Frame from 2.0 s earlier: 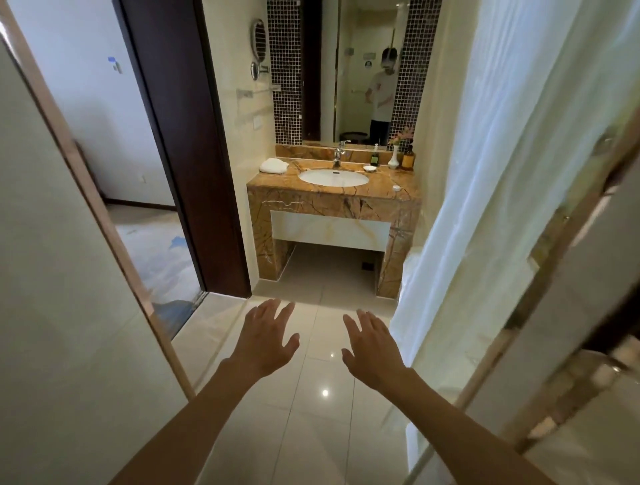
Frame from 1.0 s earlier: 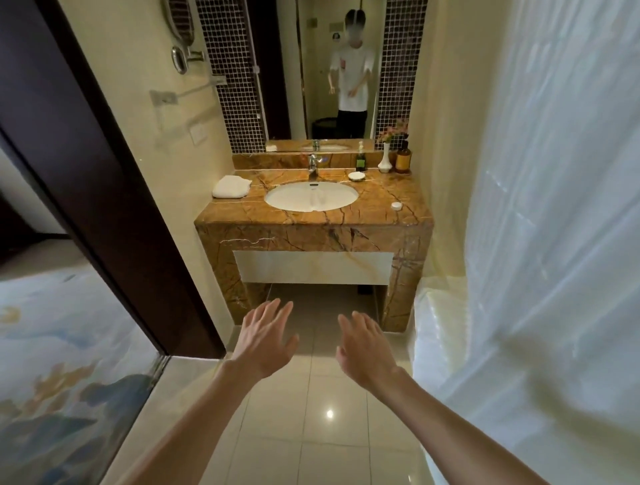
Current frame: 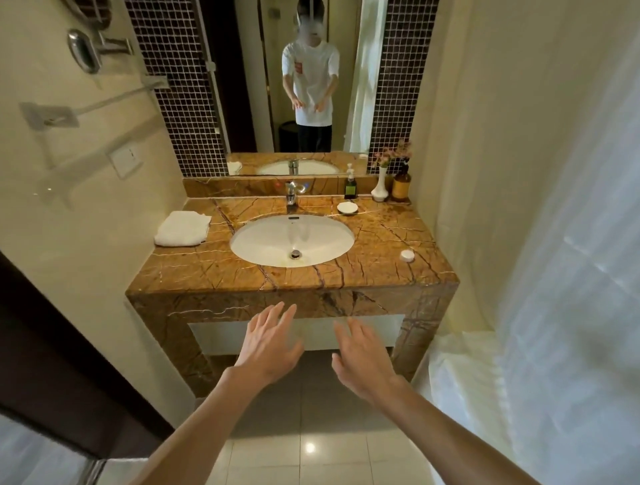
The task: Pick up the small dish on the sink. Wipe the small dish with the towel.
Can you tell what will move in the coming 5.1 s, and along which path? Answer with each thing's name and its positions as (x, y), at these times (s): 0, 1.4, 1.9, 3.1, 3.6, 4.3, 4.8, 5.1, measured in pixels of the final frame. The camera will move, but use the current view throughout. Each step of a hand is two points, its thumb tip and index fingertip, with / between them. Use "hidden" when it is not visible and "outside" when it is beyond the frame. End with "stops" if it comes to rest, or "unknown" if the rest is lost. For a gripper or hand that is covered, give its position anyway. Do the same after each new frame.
small white dish: (347, 208) (347, 208) (347, 208) (347, 208) (335, 210) (304, 221) (259, 223) (233, 219)
left hand: (302, 338)/(291, 302) (333, 204)/(330, 193) (341, 202)/(334, 198) (344, 214)/(343, 213) (336, 219)/(335, 219) (302, 227)/(302, 227) (250, 228)/(251, 228) (225, 220)/(225, 220)
right hand: (333, 351)/(335, 323) (348, 214)/(350, 204) (357, 203)/(355, 196) (357, 202)/(356, 206) (344, 202)/(343, 205) (313, 218)/(313, 217) (270, 223)/(267, 222) (244, 219)/(242, 218)

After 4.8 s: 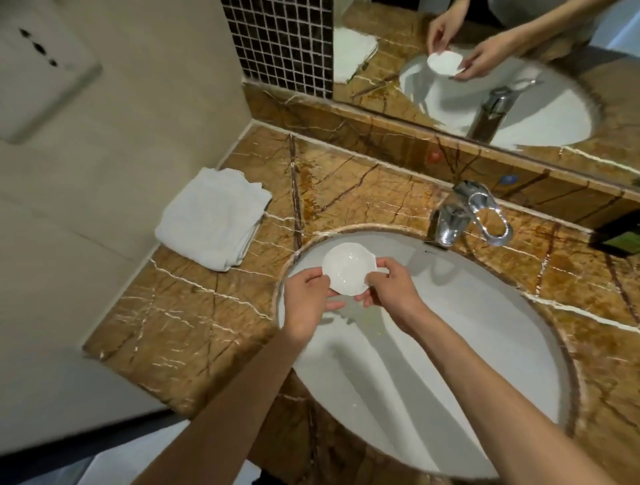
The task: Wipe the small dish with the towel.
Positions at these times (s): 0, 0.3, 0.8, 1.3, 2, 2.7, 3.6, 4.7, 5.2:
small white dish: (349, 268) (299, 236) (279, 211) (251, 210) (250, 210) (248, 213) (259, 223) (195, 224) (182, 213)
white hand towel: (213, 218) (213, 218) (216, 218) (215, 217) (219, 212) (221, 208) (224, 209) (221, 199) (207, 212)
left hand: (323, 283)/(328, 274) (278, 244)/(282, 237) (243, 203)/(240, 200) (236, 213)/(235, 210) (245, 202)/(249, 196) (227, 221)/(236, 208) (229, 227)/(250, 222) (191, 204)/(203, 213) (182, 212)/(179, 235)
right hand: (372, 282)/(367, 269) (319, 249)/(318, 239) (297, 217)/(298, 207) (251, 213)/(251, 205) (254, 215)/(252, 216) (257, 213)/(257, 210) (265, 224)/(266, 220) (185, 219)/(194, 205) (209, 191)/(212, 182)

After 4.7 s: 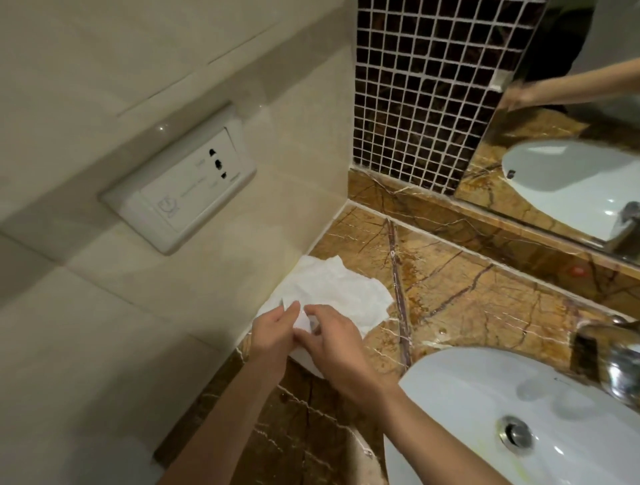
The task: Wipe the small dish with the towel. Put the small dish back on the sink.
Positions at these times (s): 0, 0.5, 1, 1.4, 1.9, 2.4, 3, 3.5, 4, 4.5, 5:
small white dish: (302, 325) (294, 314) (281, 320) (279, 321) (277, 322) (274, 322) (276, 317) (279, 319) (328, 302) (400, 317) (596, 427)
white hand towel: (330, 297) (316, 312) (323, 307) (318, 305) (319, 302) (322, 306) (324, 312) (321, 308) (323, 301) stops
left hand: (300, 301)/(306, 308) (293, 313)/(287, 339) (272, 320)/(281, 316) (289, 322)/(298, 318) (287, 329)/(291, 343) (268, 312)/(288, 314) (279, 318)/(289, 318) (275, 322)/(286, 320) (313, 319)/(321, 290) (385, 341)/(385, 300) (563, 431)/(571, 394)
right hand: (297, 324)/(303, 303) (323, 291)/(324, 278) (320, 306)/(301, 294) (306, 338)/(291, 326) (298, 325)/(284, 312) (294, 346)/(296, 344) (309, 321)/(289, 316) (308, 319)/(294, 314) (332, 302)/(330, 302) (411, 343)/(410, 333) (588, 469)/(605, 456)

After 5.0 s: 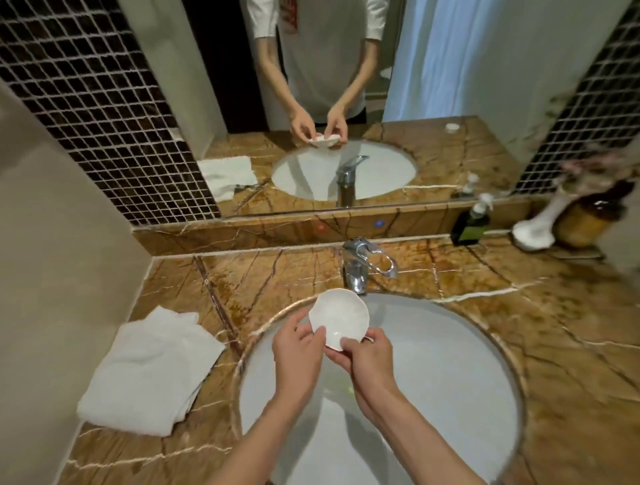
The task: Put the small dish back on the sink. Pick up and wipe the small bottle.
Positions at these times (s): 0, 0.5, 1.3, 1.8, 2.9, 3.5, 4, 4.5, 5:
small white dish: (339, 318) (476, 340) (461, 287) (445, 267) stops
left hand: (321, 333)/(314, 307) (451, 342)/(464, 325) (441, 296)/(445, 300) (428, 269)/(427, 268) (535, 335)/(520, 302) outside outside outside outside
right hand: (344, 346)/(349, 331) (495, 330)/(490, 310) (478, 286)/(474, 291) (464, 262)/(460, 259) (548, 335)/(539, 299) outside outside outside outside

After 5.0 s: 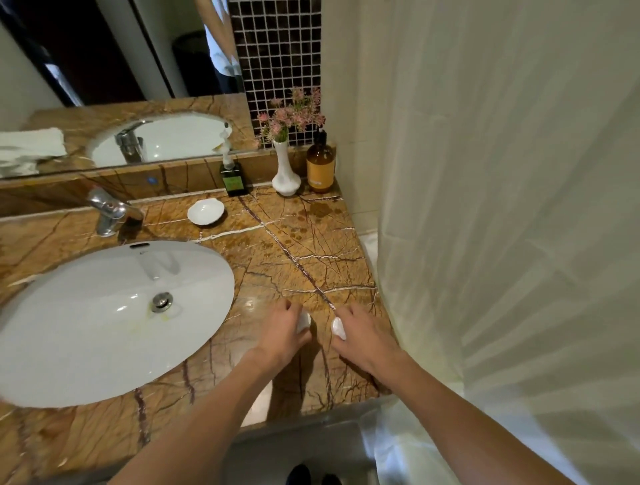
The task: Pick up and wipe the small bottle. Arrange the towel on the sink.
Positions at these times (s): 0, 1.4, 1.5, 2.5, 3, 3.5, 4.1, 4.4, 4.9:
small round white soap: (339, 328) (195, 210) (196, 211) hidden hidden hidden hidden hidden hidden
small round white soap: (303, 321) (182, 235) (183, 235) (212, 212) (212, 215) (207, 211) stops
left hand: (312, 330)/(303, 306) (183, 234)/(176, 225) (184, 234)/(176, 226) (211, 212)/(203, 193) (206, 217)/(203, 205) (200, 208)/(196, 198) (143, 281)/(131, 260) (64, 349)/(32, 327) outside
right hand: (330, 330)/(335, 306) (198, 216)/(197, 205) (200, 216)/(199, 207) (220, 211)/(216, 206) (220, 210)/(216, 213) (214, 204)/(208, 196) (168, 267)/(157, 242) (105, 325)/(80, 299) (4, 408)/outside

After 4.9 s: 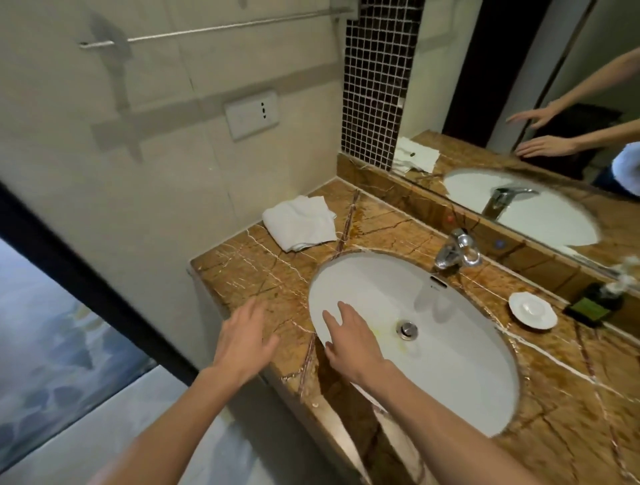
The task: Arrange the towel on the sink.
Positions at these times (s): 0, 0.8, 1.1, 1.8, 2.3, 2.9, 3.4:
white hand towel: (299, 222) (299, 222) (301, 232) (303, 250) (304, 249) (303, 244) (295, 246)
left hand: (276, 332)/(267, 297) (279, 245)/(275, 223) (288, 227)/(283, 209) (299, 199)/(293, 197) (296, 217)/(289, 204) (299, 218)/(292, 206) (298, 220)/(291, 209)
right hand: (328, 341)/(325, 309) (310, 245)/(314, 227) (308, 223)/(316, 207) (305, 202)/(308, 202) (299, 198)/(301, 195) (304, 193)/(310, 195) (303, 201)/(308, 195)

